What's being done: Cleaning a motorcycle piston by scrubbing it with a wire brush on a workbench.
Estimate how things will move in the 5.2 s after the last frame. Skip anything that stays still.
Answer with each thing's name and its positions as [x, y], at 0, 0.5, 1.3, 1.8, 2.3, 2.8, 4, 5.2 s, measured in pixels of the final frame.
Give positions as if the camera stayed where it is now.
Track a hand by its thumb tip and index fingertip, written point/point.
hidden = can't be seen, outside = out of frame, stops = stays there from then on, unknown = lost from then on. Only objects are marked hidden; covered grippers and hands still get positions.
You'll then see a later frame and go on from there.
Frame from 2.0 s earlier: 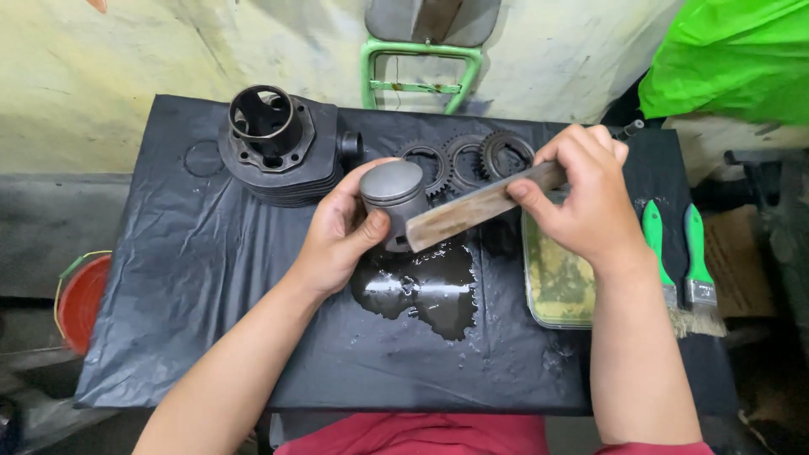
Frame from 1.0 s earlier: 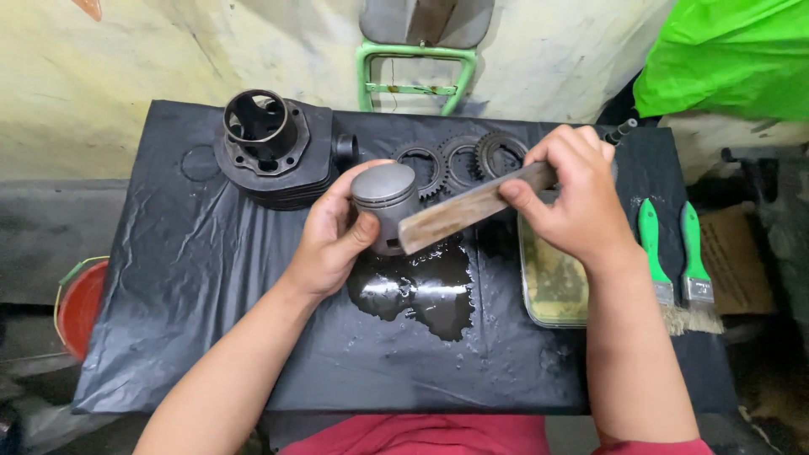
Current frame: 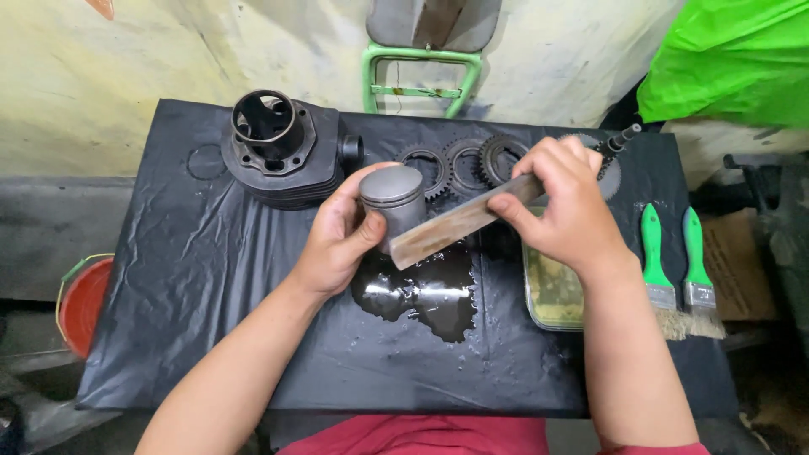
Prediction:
wooden-handled wire brush: [468, 217] [490, 197] [470, 216] [489, 204] [480, 209] [498, 200] [492, 209] [467, 229]
left hand: [378, 212]/[389, 161] [377, 204]/[384, 156] [385, 209]/[393, 163] [385, 207]/[393, 161] [379, 209]/[386, 158] [359, 201]/[378, 155] [367, 206]/[384, 161] [374, 213]/[381, 161]
right hand: [487, 199]/[518, 185] [512, 182]/[544, 170] [489, 198]/[520, 184] [508, 188]/[542, 174] [498, 191]/[532, 178] [519, 185]/[548, 174] [510, 195]/[539, 179] [485, 211]/[516, 193]

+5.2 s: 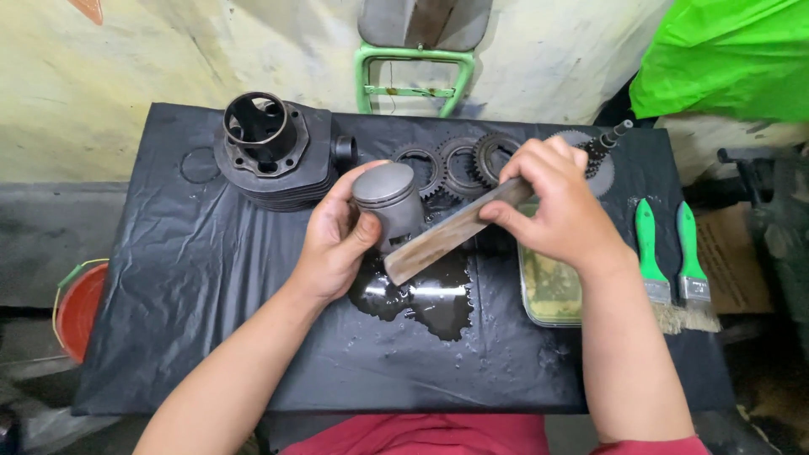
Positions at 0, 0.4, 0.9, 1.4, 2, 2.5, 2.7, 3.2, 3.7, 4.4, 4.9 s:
grey metal piston: [388, 206] [373, 196] [380, 201] [385, 210] [382, 210] [396, 215] [391, 205] [393, 205] [389, 201] stops
wooden-handled wire brush: [460, 227] [508, 181] [481, 204] [468, 210] [467, 198] [482, 189] [487, 180] [481, 188] [475, 187] [461, 185] [478, 173]
left hand: [366, 214]/[373, 162] [348, 205]/[366, 157] [350, 204]/[369, 158] [369, 221]/[378, 164] [355, 230]/[370, 174] [371, 217]/[379, 180] [378, 220]/[365, 173] [393, 232]/[363, 173] [396, 235]/[357, 175] [406, 225]/[356, 177] [398, 217]/[353, 175]
right hand: [478, 210]/[508, 191] [536, 167]/[569, 159] [502, 185]/[530, 173] [488, 193]/[519, 177] [491, 180]/[521, 173] [506, 170]/[533, 168] [512, 165]/[540, 164] [506, 172]/[534, 168] [502, 171]/[531, 168] [486, 173]/[519, 170] [508, 162]/[541, 161]

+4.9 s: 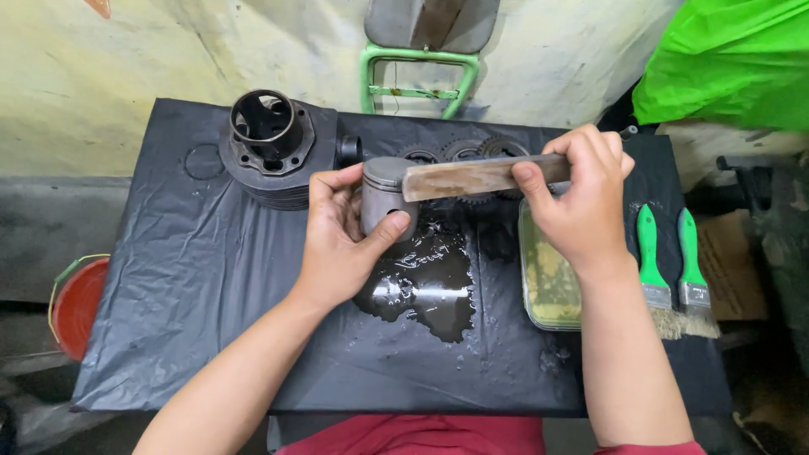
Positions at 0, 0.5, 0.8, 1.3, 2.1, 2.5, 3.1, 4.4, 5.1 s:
left hand: [403, 218]/[358, 175] [394, 214]/[358, 174] [391, 217]/[368, 179] [397, 223]/[369, 177] [391, 219]/[373, 176] [398, 217]/[363, 177] [400, 212]/[356, 172] [386, 214]/[368, 165] [380, 214]/[366, 164]

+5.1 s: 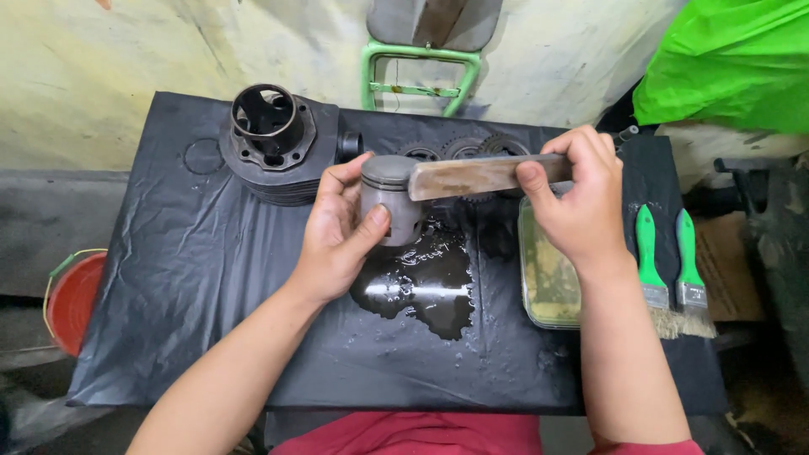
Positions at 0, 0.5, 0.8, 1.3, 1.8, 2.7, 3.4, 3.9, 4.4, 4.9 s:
wooden-handled wire brush: [488, 174] [469, 186] [474, 184] [486, 176] [495, 174] [496, 180] [482, 194] [488, 186] [494, 183] [478, 187]
left hand: [381, 210]/[367, 160] [393, 219]/[370, 165] [389, 216]/[367, 164] [385, 212]/[363, 161] [380, 210]/[366, 161] [356, 197]/[384, 165] [372, 209]/[381, 169] [370, 207]/[370, 169] [380, 210]/[370, 168] [387, 211]/[363, 169]
right hand: [520, 164]/[545, 161] [496, 171]/[524, 173] [502, 167]/[527, 169] [515, 162]/[542, 162] [525, 157]/[551, 160] [518, 164]/[545, 164] [500, 181]/[522, 172] [506, 171]/[531, 166] [513, 166]/[541, 163] [498, 174]/[528, 169]

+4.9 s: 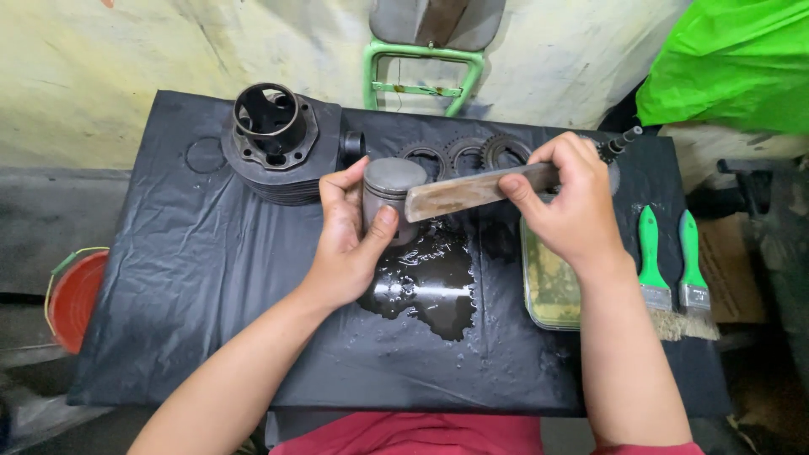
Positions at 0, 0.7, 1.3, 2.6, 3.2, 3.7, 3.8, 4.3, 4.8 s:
left hand: [390, 212]/[366, 169] [387, 210]/[386, 158] [382, 205]/[390, 169] [375, 201]/[384, 157] [377, 205]/[398, 157] [371, 204]/[385, 153] [370, 203]/[380, 151] [374, 198]/[387, 154] [363, 193]/[382, 149]
right hand: [502, 175]/[532, 170] [495, 177]/[524, 175] [508, 168]/[536, 169] [510, 169]/[534, 171] [512, 171]/[536, 169] [509, 168]/[533, 170] [517, 165]/[544, 167] [494, 178]/[525, 177] [517, 165]/[546, 168]

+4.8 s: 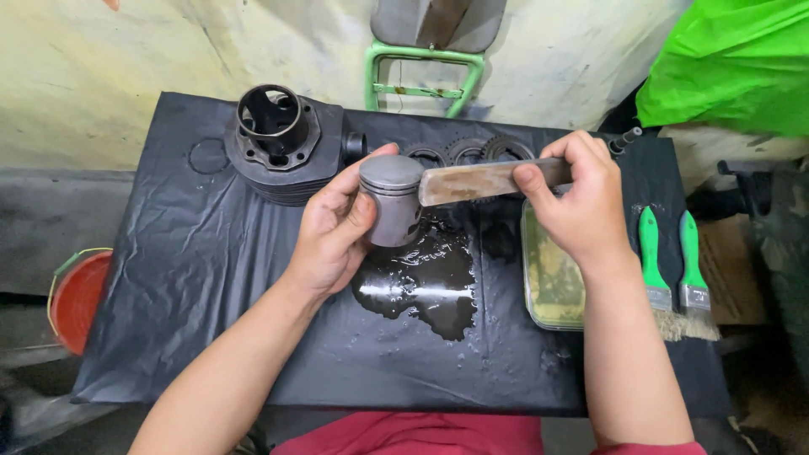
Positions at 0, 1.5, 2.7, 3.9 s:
wooden-handled wire brush: [494, 179] [496, 179] [486, 182] [474, 189]
left hand: [364, 193]/[383, 149] [363, 194]/[377, 146] [358, 185]/[391, 151] [329, 173]/[399, 160]
right hand: [517, 165]/[545, 168] [517, 164]/[545, 169] [512, 167]/[539, 169] [498, 171]/[524, 174]

